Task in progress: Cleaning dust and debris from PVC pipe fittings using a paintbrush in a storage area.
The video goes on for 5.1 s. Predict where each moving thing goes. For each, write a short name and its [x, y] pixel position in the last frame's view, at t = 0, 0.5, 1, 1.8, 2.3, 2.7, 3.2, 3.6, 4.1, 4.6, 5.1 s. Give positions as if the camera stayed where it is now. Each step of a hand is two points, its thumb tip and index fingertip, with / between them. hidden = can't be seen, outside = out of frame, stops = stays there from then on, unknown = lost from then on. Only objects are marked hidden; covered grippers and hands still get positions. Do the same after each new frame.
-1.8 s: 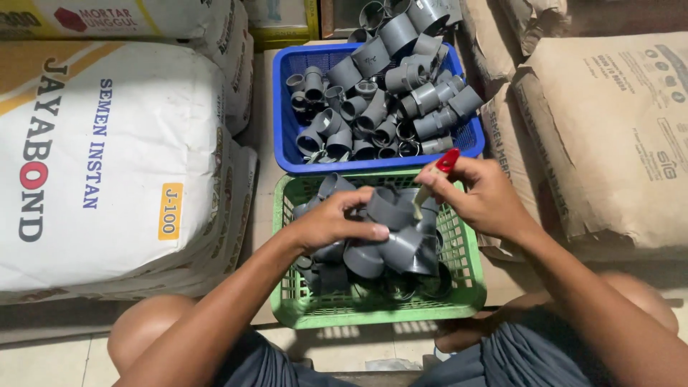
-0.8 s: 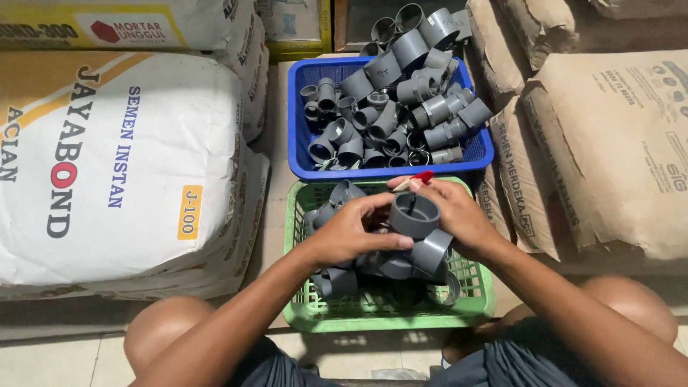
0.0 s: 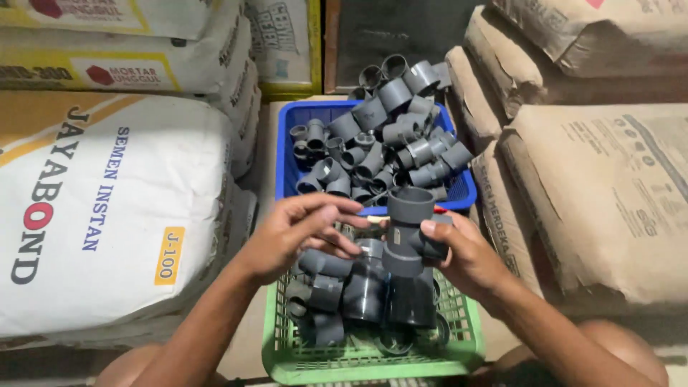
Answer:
paintbrush with cream handle and red tip: [378, 213] [364, 263] [354, 238] [347, 205] [344, 203] [333, 197] [339, 205] [326, 192] [339, 208] stops
grey PVC tee fitting with strap: [411, 233] [404, 261] [439, 216] [406, 231] [409, 229] [416, 216] [412, 230] [414, 220] stops
left hand: [334, 207]/[358, 206] [378, 265]/[386, 255] [341, 208]/[364, 211] [335, 195]/[339, 192] [337, 194]/[341, 190] [328, 188]/[332, 187] [330, 199]/[334, 196] [321, 183]/[324, 181] [348, 206]/[357, 198] [352, 207]/[358, 195] [346, 204]/[355, 195]
right hand: [422, 221]/[414, 223] [416, 237]/[389, 226] [476, 184]/[428, 191] [412, 226]/[409, 221] [419, 213]/[409, 212] [434, 204]/[417, 209] [425, 213]/[412, 224] [432, 203]/[414, 216] [434, 209]/[419, 214] [427, 209]/[415, 202] [430, 210]/[420, 203]

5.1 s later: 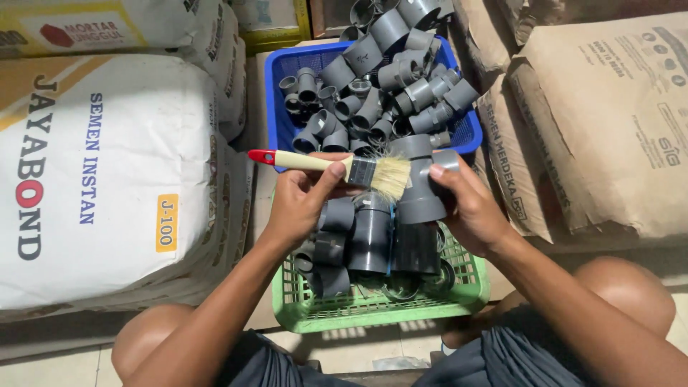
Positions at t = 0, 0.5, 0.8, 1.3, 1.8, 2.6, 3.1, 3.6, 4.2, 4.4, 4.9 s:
paintbrush with cream handle and red tip: [331, 167] [325, 160] [337, 173] [323, 164] [315, 160] [316, 157] [336, 173] [323, 161] [333, 169] [328, 166] [330, 162]
grey PVC tee fitting with strap: [420, 178] [424, 176] [411, 188] [411, 178] [418, 173] [413, 177] [416, 170] [413, 177] [402, 180] [424, 162] [414, 183]
left hand: [340, 163]/[350, 153] [330, 158]/[342, 152] [342, 171]/[351, 163] [333, 161]/[342, 155] [328, 157]/[337, 150] [326, 153]/[335, 147] [341, 171]/[351, 164] [326, 159]/[337, 156] [339, 168]/[348, 162] [331, 164]/[341, 162] [335, 160]/[345, 157]
right hand: [435, 164]/[424, 157] [444, 167]/[431, 160] [418, 169]/[404, 160] [426, 168]/[413, 154] [436, 164]/[421, 152] [431, 166]/[413, 162] [434, 161]/[418, 159] [425, 168]/[418, 155] [409, 177]/[411, 150] [431, 160]/[434, 137] [422, 178]/[423, 156]

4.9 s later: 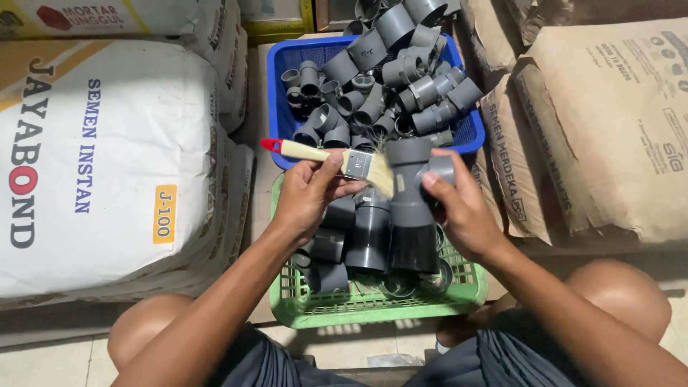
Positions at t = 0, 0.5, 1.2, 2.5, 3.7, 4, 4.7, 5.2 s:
paintbrush with cream handle and red tip: [330, 158] [343, 166] [310, 151] [349, 180] [299, 141] [349, 181] [342, 169] [318, 155]
grey PVC tee fitting with strap: [415, 181] [418, 180] [420, 179] [405, 201] [416, 184] [418, 199] [411, 189] [430, 164]
left hand: [335, 156]/[346, 154] [350, 166]/[358, 157] [325, 147]/[333, 142] [362, 188]/[366, 177] [300, 132]/[311, 141] [365, 189]/[370, 174] [360, 172]/[365, 162] [332, 151]/[336, 145]
right hand: [423, 176]/[424, 153] [420, 163]/[417, 144] [422, 172]/[422, 164] [399, 226]/[403, 180] [409, 209]/[420, 160] [408, 213]/[402, 170] [404, 208]/[410, 162] [443, 155]/[442, 134]

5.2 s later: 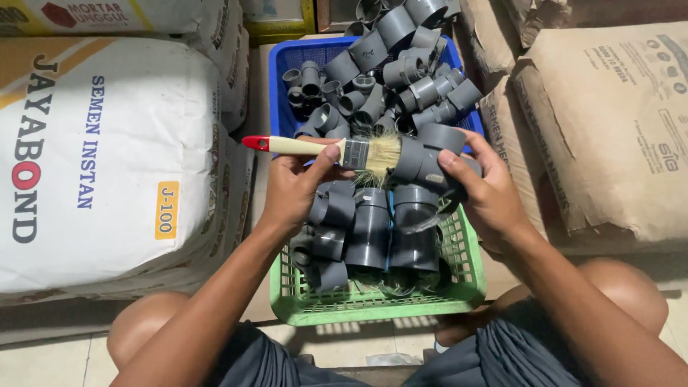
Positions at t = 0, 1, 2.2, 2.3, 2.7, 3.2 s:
paintbrush with cream handle and red tip: [323, 151] [338, 164] [362, 175] [347, 164] [299, 148] [323, 164]
grey PVC tee fitting with strap: [433, 161] [435, 174] [429, 185] [429, 174] [419, 155] [416, 160]
left hand: [336, 147]/[341, 141] [343, 160]/[348, 155] [358, 173]/[365, 168] [347, 160]/[355, 155] [291, 144]/[302, 139] [324, 159]/[332, 153]
right hand: [447, 152]/[446, 131] [427, 192]/[441, 135] [424, 196]/[437, 147] [425, 183]/[439, 141] [426, 149]/[436, 133] [419, 153]/[425, 142]

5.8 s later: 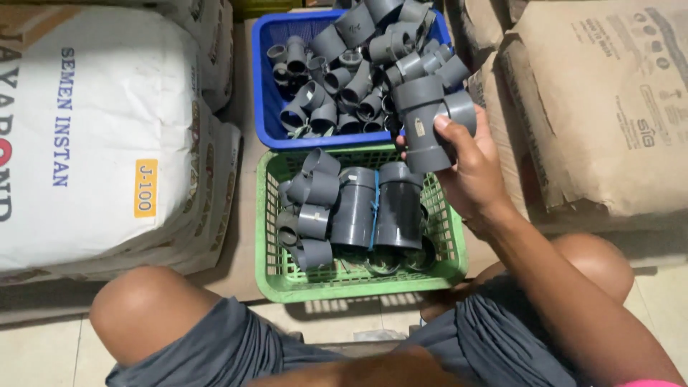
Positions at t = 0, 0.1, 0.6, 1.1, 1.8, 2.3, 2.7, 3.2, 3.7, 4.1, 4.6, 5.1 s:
paintbrush with cream handle and red tip: hidden hidden [280, 106] [329, 158] [321, 169] [339, 170] [332, 167] [332, 169] [328, 165] [340, 169] [338, 162] [337, 160]
grey PVC tee fitting with strap: [429, 123] [428, 127] [416, 138] [409, 167] [413, 169] [404, 170] [398, 169] [404, 167] [402, 161] [395, 169] [403, 160] [406, 156]
left hand: outside/[410, 386] [388, 376]/[410, 368] [250, 82]/[284, 77] [313, 143]/[332, 145] [321, 161]/[340, 155] [337, 166]/[351, 161] [329, 161]/[343, 156] [333, 164]/[345, 160] [325, 161]/[337, 154] [341, 163]/[353, 157] [335, 158]/[348, 153] [337, 156]/[350, 149]
right hand: [442, 117]/[452, 106] [440, 124]/[440, 109] [417, 151]/[428, 115] [402, 183]/[408, 139] [414, 179]/[421, 147] [408, 170]/[413, 144] [414, 154]/[414, 147] [415, 155]/[411, 152] [413, 154]/[416, 143] [404, 164]/[407, 149] [414, 156]/[414, 143] [417, 150]/[415, 141]

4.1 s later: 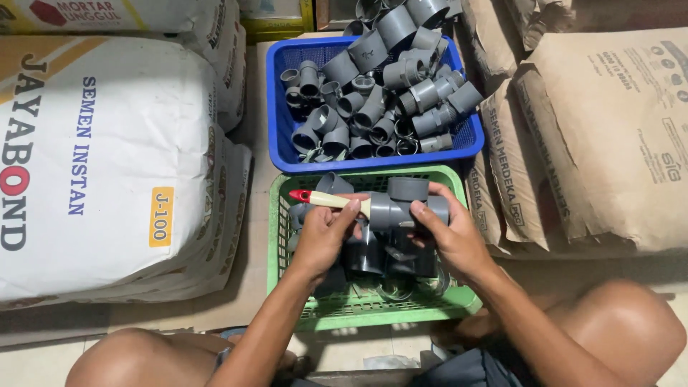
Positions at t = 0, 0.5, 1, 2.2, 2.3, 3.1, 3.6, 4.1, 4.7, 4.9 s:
paintbrush with cream handle and red tip: [353, 204] [351, 197] [350, 195] [317, 175] [319, 176] [362, 193] [358, 193] [361, 195] [347, 182] [361, 191]
grey PVC tee fitting with strap: [407, 205] [416, 197] [419, 193] [419, 191] [411, 197] [414, 210] [412, 205] [407, 210] [418, 195] [406, 204]
left hand: [355, 200]/[365, 192] [348, 194]/[360, 187] [350, 193]/[362, 184] [310, 168]/[327, 161] [311, 169]/[328, 161] [369, 193]/[377, 185] [363, 194]/[369, 185] [369, 199]/[372, 188] [353, 185]/[357, 176] [365, 192]/[367, 182]
right hand: [417, 201]/[420, 184] [428, 194]/[427, 179] [430, 188]/[428, 177] [406, 204]/[421, 171] [396, 214]/[411, 169] [398, 228]/[405, 183] [410, 201]/[421, 173] [415, 190]/[410, 174] [425, 178]/[420, 164] [415, 185]/[412, 168]

